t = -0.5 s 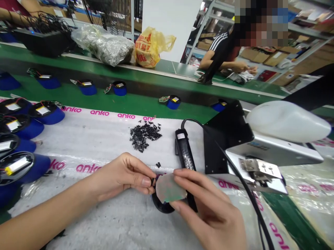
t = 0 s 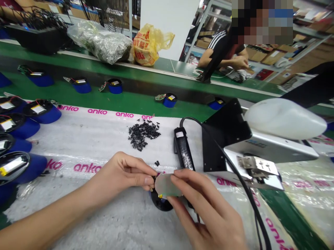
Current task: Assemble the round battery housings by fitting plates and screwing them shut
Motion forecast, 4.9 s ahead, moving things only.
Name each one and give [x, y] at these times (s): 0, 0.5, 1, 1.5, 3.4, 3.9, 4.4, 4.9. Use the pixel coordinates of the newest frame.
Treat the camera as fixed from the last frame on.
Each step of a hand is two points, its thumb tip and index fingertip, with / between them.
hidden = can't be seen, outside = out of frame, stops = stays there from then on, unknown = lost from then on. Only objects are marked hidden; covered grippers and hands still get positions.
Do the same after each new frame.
blue round battery housing: [161, 197] [163, 190] [166, 191] [165, 190] [159, 187] [164, 186] [169, 186] [174, 185]
round grey-backed circuit plate: [168, 185] [179, 187] [182, 203] [176, 211] [164, 186] [168, 185] [173, 185] [177, 184]
black round lid: hidden hidden hidden hidden [293, 175] [293, 175] outside [205, 195]
left hand: [158, 181]/[159, 175] [169, 212]/[171, 172] [171, 215]/[174, 174] [174, 190]/[173, 180] [174, 190]/[160, 167] unknown
right hand: [178, 196]/[170, 183] [182, 192]/[169, 172] [184, 214]/[182, 191] [182, 220]/[173, 196] [172, 198]/[169, 186] outside [327, 200]/[312, 182] [200, 209]/[192, 182]

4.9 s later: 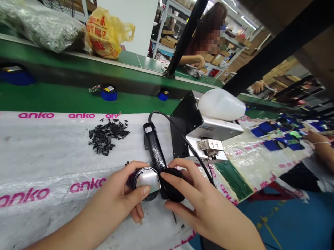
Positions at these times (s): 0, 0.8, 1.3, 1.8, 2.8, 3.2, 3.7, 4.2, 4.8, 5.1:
blue round battery housing: [145, 183] [144, 184] [144, 186] [144, 184] [141, 186] [141, 186] [135, 187] [133, 187] [136, 185] [144, 186]
black round lid: [173, 185] [174, 188] [168, 180] [167, 177] [165, 189] [162, 189] [142, 188] [140, 189] [146, 188] [147, 187]
left hand: [156, 184]/[152, 171] [154, 185]/[148, 170] [148, 181]/[150, 167] [151, 186]/[152, 168] [150, 185]/[145, 175] [149, 184]/[145, 176] [134, 189]/[147, 172] [133, 193]/[150, 176] [144, 192]/[149, 177] [148, 186]/[151, 172]
right hand: [170, 198]/[160, 175] [156, 194]/[151, 173] [152, 193]/[144, 174] [150, 189]/[145, 173] [165, 204]/[171, 182] [163, 201]/[158, 190] [147, 205]/[134, 173] [147, 204]/[133, 176] [145, 199]/[137, 175] [165, 183]/[156, 157]

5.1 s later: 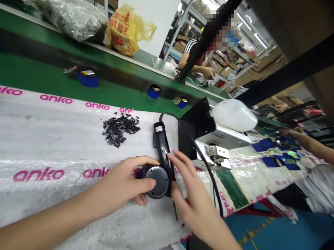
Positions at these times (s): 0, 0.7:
black electric screwdriver: [163, 149] [309, 171]
right hand: [173, 181]/[166, 156] [279, 195]/[275, 159]

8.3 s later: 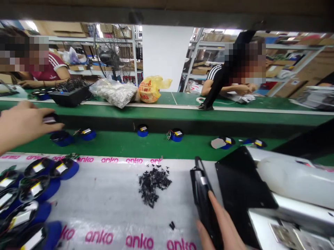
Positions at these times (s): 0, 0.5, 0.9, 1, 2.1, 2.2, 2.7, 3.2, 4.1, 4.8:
white plastic squeeze bottle: [297, 181] [288, 171] hidden hidden outside [308, 177] [316, 187] stops
round grey-backed circuit plate: hidden hidden hidden hidden hidden hidden [159, 242] outside outside outside
small black plastic clip: hidden hidden hidden hidden hidden hidden hidden hidden [164, 229] [166, 240]

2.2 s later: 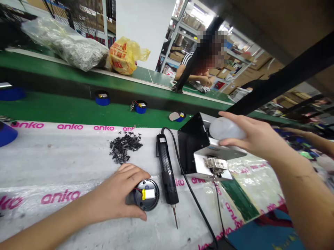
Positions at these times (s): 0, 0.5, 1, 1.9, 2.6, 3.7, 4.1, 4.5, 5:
round grey-backed circuit plate: hidden [130, 183] [154, 190] [149, 182] [157, 191] [148, 179] stops
small black plastic clip: hidden hidden hidden [135, 170] [135, 178] [136, 173] [138, 171] [136, 171] [142, 171]
left hand: [148, 225]/[151, 184] [133, 148]/[137, 148] [132, 150]/[136, 152] [138, 173]/[138, 165] [137, 184]/[136, 176] [139, 168]/[139, 175] [142, 168]/[140, 175] [142, 165]/[140, 176] [143, 172]/[144, 176]
right hand: [224, 140]/[224, 113] [125, 207]/[132, 173] [150, 188]/[144, 183] [154, 189]/[149, 176] [151, 176]/[159, 180] [148, 178]/[153, 173] [149, 179]/[156, 174] stops

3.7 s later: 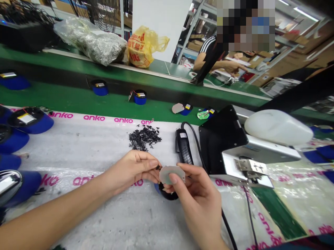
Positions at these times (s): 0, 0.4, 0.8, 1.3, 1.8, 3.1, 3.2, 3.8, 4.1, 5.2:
round grey-backed circuit plate: [172, 175] [172, 174] [171, 175] [173, 173] [185, 179] [175, 187] [171, 185] [172, 185] [171, 184] [175, 186]
left hand: [163, 162]/[161, 170] [166, 163]/[163, 169] [166, 159]/[162, 170] [166, 167]/[167, 171] [182, 194]/[184, 166] [176, 179]/[175, 179] [173, 180]/[175, 176] [169, 180]/[174, 170] [169, 181]/[175, 170] [171, 189]/[182, 176]
right hand: [172, 173]/[176, 169] [172, 174]/[180, 170] [171, 175]/[179, 172] [173, 175]/[180, 172] [183, 185]/[178, 160] [175, 196]/[172, 180] [174, 194]/[169, 182] [177, 198]/[165, 181] [179, 195]/[166, 180] [181, 200]/[170, 183]

